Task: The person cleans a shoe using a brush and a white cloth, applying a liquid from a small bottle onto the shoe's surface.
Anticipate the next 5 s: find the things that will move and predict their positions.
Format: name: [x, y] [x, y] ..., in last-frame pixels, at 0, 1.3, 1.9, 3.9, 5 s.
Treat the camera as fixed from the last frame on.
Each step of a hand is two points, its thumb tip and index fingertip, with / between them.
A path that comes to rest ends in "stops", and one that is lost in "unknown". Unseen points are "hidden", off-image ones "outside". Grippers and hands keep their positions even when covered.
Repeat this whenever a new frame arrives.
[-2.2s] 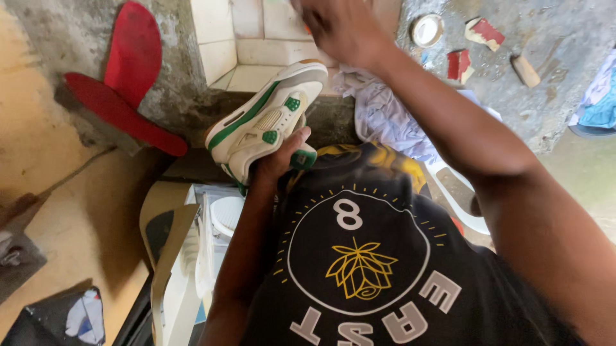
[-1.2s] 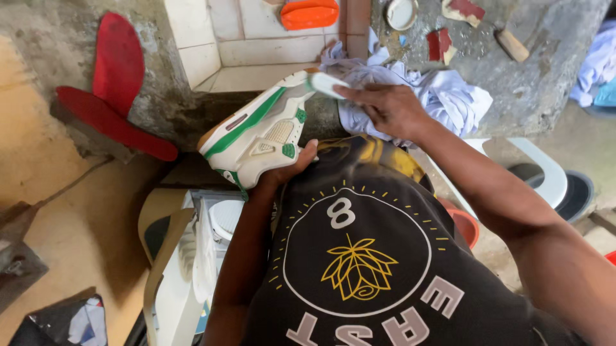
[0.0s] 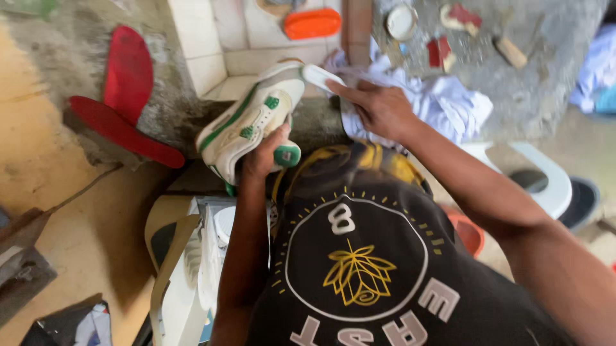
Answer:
white and green sneaker: [250, 120] [247, 96] [237, 91] [244, 113] [253, 122]
white and green scrub brush: [329, 83] [285, 107] [278, 108] hidden [285, 58]
left hand: [281, 130]/[281, 116] [180, 78]/[230, 67] [170, 80]/[214, 77] [220, 104]/[230, 122] [222, 101]/[239, 109]
right hand: [357, 104]/[327, 81] [312, 130]/[283, 107] [313, 132]/[282, 104] outside/[358, 22] [300, 80]/[294, 63]

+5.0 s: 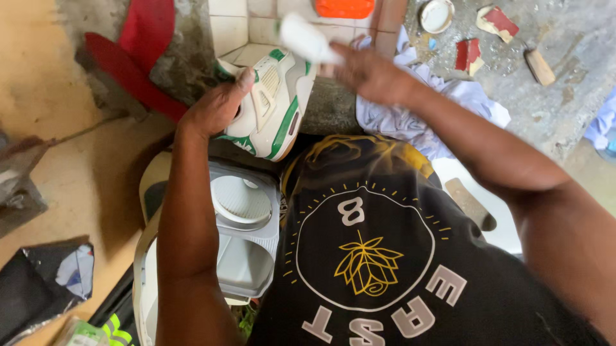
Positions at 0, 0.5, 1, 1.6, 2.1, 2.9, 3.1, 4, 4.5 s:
white and green sneaker: [272, 104] [279, 96] [285, 96] [281, 100] [286, 92] [255, 47] [259, 36] [276, 7] outside
white and green scrub brush: [318, 46] [322, 55] [338, 46] [297, 87] [430, 10] [469, 47] [446, 36] [306, 91] [296, 96]
left hand: [248, 76]/[260, 89] [281, 142]/[265, 129] [210, 91]/[261, 82] [201, 103]/[265, 83] [185, 107]/[252, 81] [214, 106]/[231, 54] [222, 103]/[233, 49] [190, 38]/outside [186, 42]/outside
right hand: [329, 71]/[325, 53] [332, 71]/[339, 69] [348, 75]/[339, 40] [334, 110]/[298, 86] [423, 25]/outside [478, 80]/[483, 46] [457, 72]/[448, 42] [338, 115]/[308, 80] [322, 122]/[300, 78]

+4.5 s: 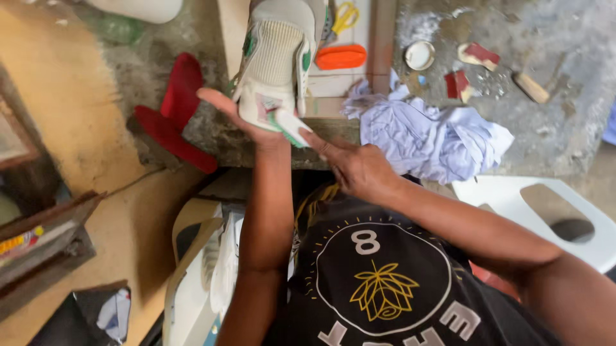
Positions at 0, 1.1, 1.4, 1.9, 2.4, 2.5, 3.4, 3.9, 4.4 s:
white and green sneaker: [272, 60] [284, 53] [292, 55] [296, 65] [272, 65] [279, 63] [268, 80] [267, 95] [276, 88]
white and green scrub brush: [298, 132] [293, 125] [287, 121] [284, 109] [308, 128] [280, 103] [249, 116] [325, 11] hidden
left hand: [209, 100]/[253, 55] [218, 91]/[270, 50] [224, 94]/[285, 54] [222, 101]/[280, 81] [205, 106]/[265, 55] [208, 105]/[267, 60] [210, 121]/[253, 102] [232, 120]/[248, 97] [247, 144]/[252, 106]
right hand: [324, 151]/[299, 116] [323, 154]/[298, 119] [325, 155]/[298, 119] [316, 150]/[294, 112] [331, 153]/[304, 119] [316, 144]/[290, 107] [283, 147]/[259, 115] [351, 34]/[337, 3] outside/[325, 6]

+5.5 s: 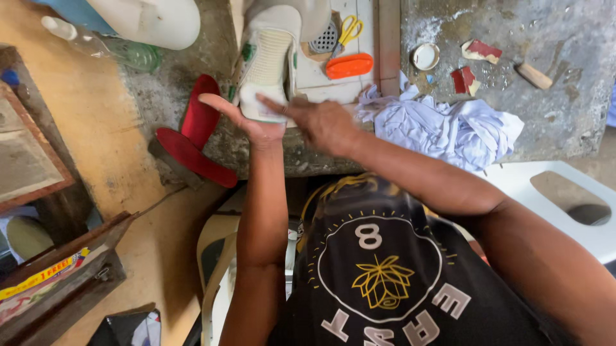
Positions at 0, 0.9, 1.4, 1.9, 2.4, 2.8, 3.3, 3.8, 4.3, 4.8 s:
white and green sneaker: [267, 60] [251, 65] [244, 64] [243, 66] [246, 69] [240, 62] [244, 74] [258, 82] [273, 102] [288, 101]
white and green scrub brush: [265, 102] [267, 126] [271, 86] [269, 71] [274, 77] [271, 79] [283, 105] [271, 100] [292, 65] [283, 81]
left hand: [203, 104]/[253, 57] [195, 107]/[240, 53] [205, 116]/[230, 64] [202, 115]/[230, 63] [253, 107]/[250, 93] [242, 104]/[238, 79] [231, 108]/[237, 83] [256, 119]/[259, 99] [282, 136]/[272, 105] [291, 136]/[283, 105]
right hand: [297, 126]/[261, 96] [301, 145]/[261, 111] [299, 128]/[280, 77] [289, 126]/[284, 73] [286, 99]/[275, 56] [287, 104]/[276, 65] [303, 128]/[286, 94] [309, 122]/[273, 97] [321, 115]/[286, 82] [318, 116]/[286, 83]

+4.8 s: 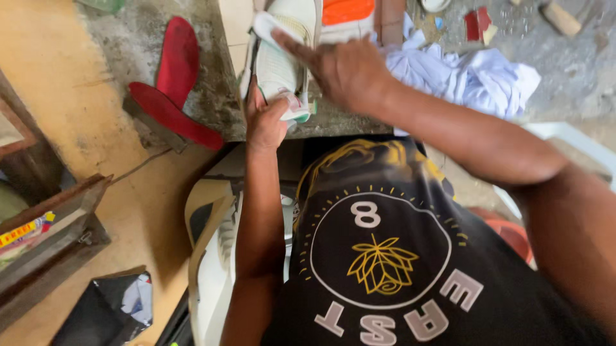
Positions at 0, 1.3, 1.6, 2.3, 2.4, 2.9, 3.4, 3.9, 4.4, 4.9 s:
white and green sneaker: [284, 60] [262, 52] [251, 45] [256, 48] [258, 48] [256, 73] [276, 98] [277, 97] [283, 97] [291, 97]
white and green scrub brush: [277, 36] [269, 78] [267, 99] [261, 39] outside [275, 32] [280, 59] [283, 80] [264, 37] [293, 66]
left hand: [287, 103]/[278, 65] [191, 94]/[241, 44] [196, 100]/[215, 48] [194, 94]/[230, 43] [202, 95]/[232, 44] [212, 124]/[242, 88] [220, 110]/[264, 86] [225, 101]/[268, 81] [237, 96]/[277, 76] [249, 99]/[281, 81]
right hand: [319, 80]/[281, 38] [305, 108]/[273, 80] [307, 116]/[272, 78] [297, 72]/[265, 26] [288, 43]/outside unknown

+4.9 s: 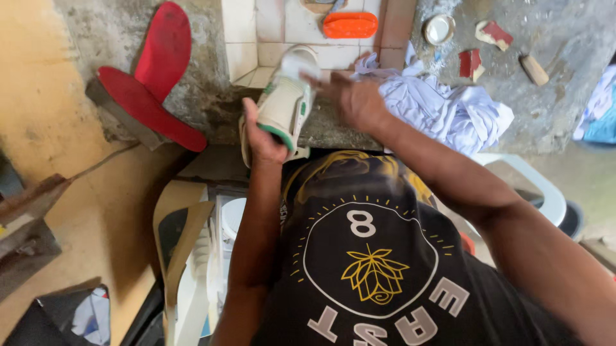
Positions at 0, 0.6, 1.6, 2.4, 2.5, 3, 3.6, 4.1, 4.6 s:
white and green sneaker: [287, 101] [290, 104] [330, 92] [346, 102] [348, 104] [311, 117] [313, 114] [316, 112] [303, 93]
white and green scrub brush: [300, 71] [329, 99] [544, 85] stops
crumpled white cloth: [443, 113] [443, 113] [479, 117] [551, 72] [551, 72] outside outside [549, 170] [526, 188]
left hand: [244, 99]/[277, 84] [229, 93]/[280, 82] [263, 78]/[321, 71] [379, 116]/[378, 102] [372, 114]/[376, 107] [345, 139]/[379, 136] [377, 138]/[368, 110] [367, 148]/[359, 117] [358, 132]/[342, 93]
right hand: [334, 94]/[304, 62] [355, 111]/[331, 84] [463, 131]/[466, 108] [412, 68]/[429, 46] [443, 52]/[467, 30] [466, 76]/[468, 67] [360, 134]/[358, 111] [482, 158]/[475, 152] [399, 187]/[392, 172]

